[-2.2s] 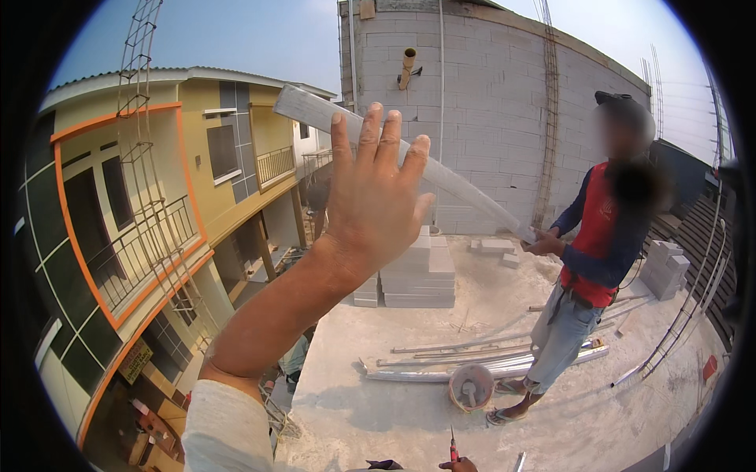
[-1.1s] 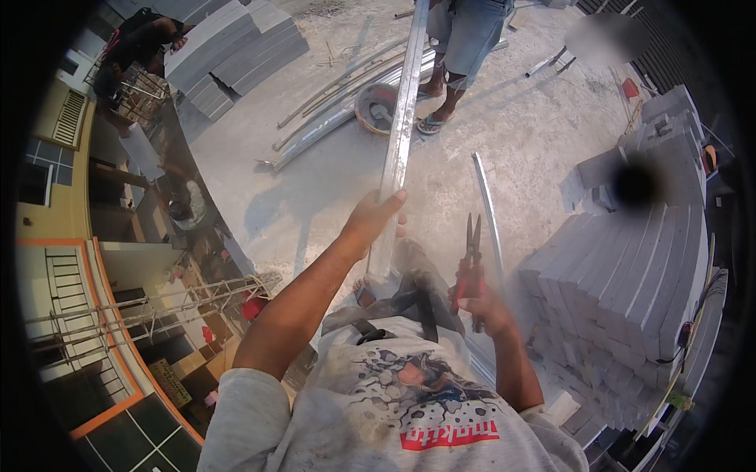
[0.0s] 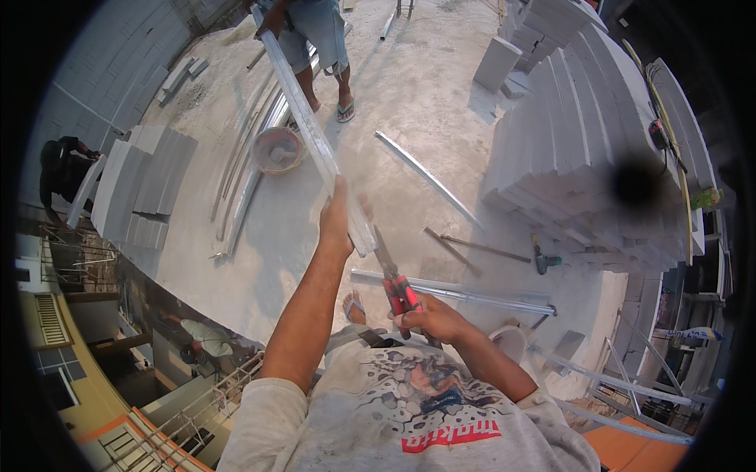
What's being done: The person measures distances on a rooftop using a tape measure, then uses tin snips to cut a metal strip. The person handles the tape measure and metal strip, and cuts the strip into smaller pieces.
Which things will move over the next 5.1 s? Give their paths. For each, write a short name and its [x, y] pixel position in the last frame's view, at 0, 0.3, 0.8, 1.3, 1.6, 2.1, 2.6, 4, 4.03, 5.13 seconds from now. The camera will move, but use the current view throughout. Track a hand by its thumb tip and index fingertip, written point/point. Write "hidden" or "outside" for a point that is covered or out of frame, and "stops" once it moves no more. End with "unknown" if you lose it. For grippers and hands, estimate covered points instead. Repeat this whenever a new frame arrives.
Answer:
red-handled tin snips: [393, 281] [376, 282] [373, 281] [376, 284] [396, 304] [406, 294] [383, 280] [390, 287] [389, 287] [368, 276]
left hand: [336, 178]/[352, 190] [324, 185]/[347, 196] [323, 192]/[347, 202] [328, 190]/[351, 202] [331, 181]/[362, 188] [330, 177]/[366, 181] [322, 177]/[362, 187] [331, 168]/[349, 176] [330, 168]/[348, 174] [306, 181]/[343, 177]
right hand: [397, 323]/[394, 314] [376, 324]/[370, 306] [376, 326]/[374, 307] [380, 325]/[379, 310] [400, 344]/[404, 322] [404, 336]/[424, 303] [383, 315]/[401, 282] [388, 332]/[386, 309] [387, 332]/[384, 308] [374, 324]/[361, 304]

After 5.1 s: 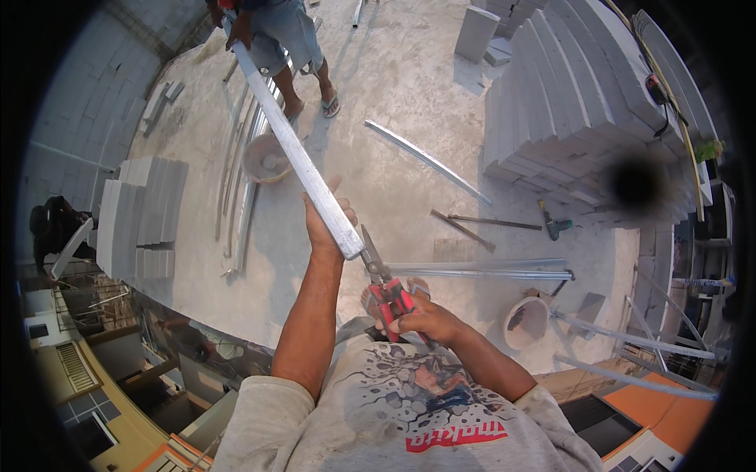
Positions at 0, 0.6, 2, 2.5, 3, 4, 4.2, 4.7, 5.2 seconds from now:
long silver metal channel: [286, 139] [282, 142] [279, 147] [275, 145] [278, 150] [277, 154] [276, 153] [272, 157] [272, 158]
red-handled tin snips: [380, 280] [371, 280] [364, 282] [364, 284] [369, 292] [363, 289] [363, 290] [358, 295] [363, 297]
left hand: [300, 190]/[338, 179] [299, 195]/[335, 184] [292, 205]/[328, 192] [290, 202]/[319, 196] [286, 198]/[316, 192] [278, 205]/[317, 193] [277, 204]/[316, 192] [272, 209]/[313, 195] [275, 211]/[318, 197]
right hand: [394, 328]/[378, 308] [384, 327]/[370, 306] [379, 326]/[373, 319] [379, 332]/[372, 313] [389, 338]/[361, 321] [380, 331]/[360, 325] [381, 331]/[361, 327] [377, 340]/[359, 336] [386, 342]/[373, 336]

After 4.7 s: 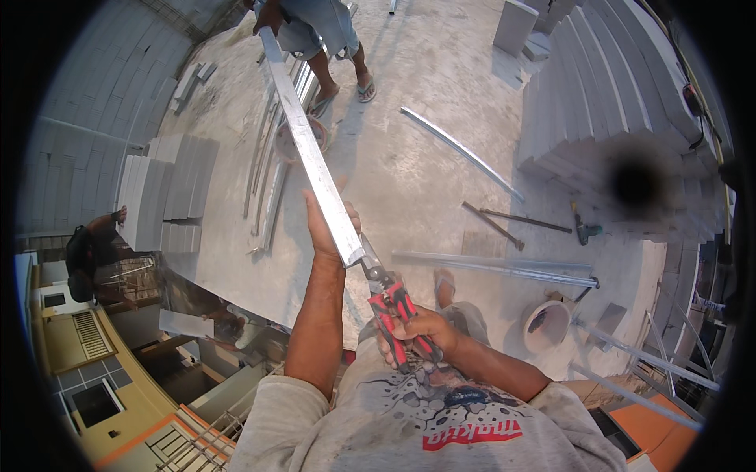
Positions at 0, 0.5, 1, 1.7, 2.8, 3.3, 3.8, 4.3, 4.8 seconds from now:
long silver metal channel: [304, 138] [303, 139] [305, 128] [272, 87] [273, 88] [258, 99] [262, 88] [263, 93] [279, 86]
red-handled tin snips: [382, 283] [387, 285] [412, 278] [498, 262] [481, 230] [471, 223] [460, 220] [409, 253] [384, 265]
left hand: [301, 190]/[344, 179] [303, 192]/[349, 181] [308, 177]/[356, 169] [277, 109]/[315, 93] [297, 113]/[320, 101] [280, 109]/[309, 101] [270, 92]/[308, 87] [263, 102]/[305, 98] [284, 109]/[317, 95]
right hand: [397, 332]/[379, 325] [405, 334]/[393, 327] [441, 333]/[406, 313] [511, 343]/[471, 288] [494, 295]/[466, 259] [480, 286]/[458, 257] [456, 288]/[450, 248] [423, 296]/[419, 251] [419, 300]/[413, 259]

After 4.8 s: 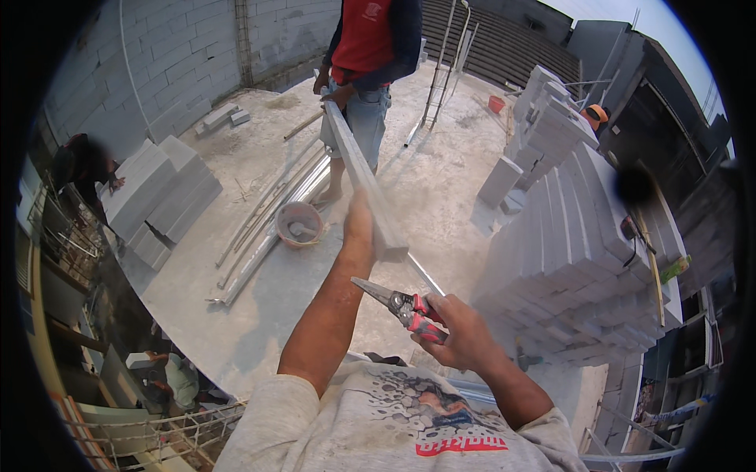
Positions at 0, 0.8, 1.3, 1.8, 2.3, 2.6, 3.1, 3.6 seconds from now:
long silver metal channel: [358, 169] [364, 167] [360, 168] [359, 166] [364, 167] [367, 173] [365, 187] [362, 194]
red-handled tin snips: [404, 306] [399, 318] [401, 339] [416, 325] [436, 325] [438, 321] [425, 335] [439, 345]
left hand: [357, 186]/[375, 188] [385, 192]/[383, 196] [379, 192]/[379, 197] [382, 194]/[374, 198] [384, 194]/[385, 202] [387, 200]/[390, 209] [380, 218]/[386, 221] [372, 230]/[378, 234]
right hand: [421, 337]/[427, 302] [427, 353]/[433, 307] [436, 352]/[444, 308] [436, 345]/[447, 304] [436, 354]/[441, 327] [436, 355]/[437, 332] [419, 365]/[417, 356] [431, 387]/[417, 361]

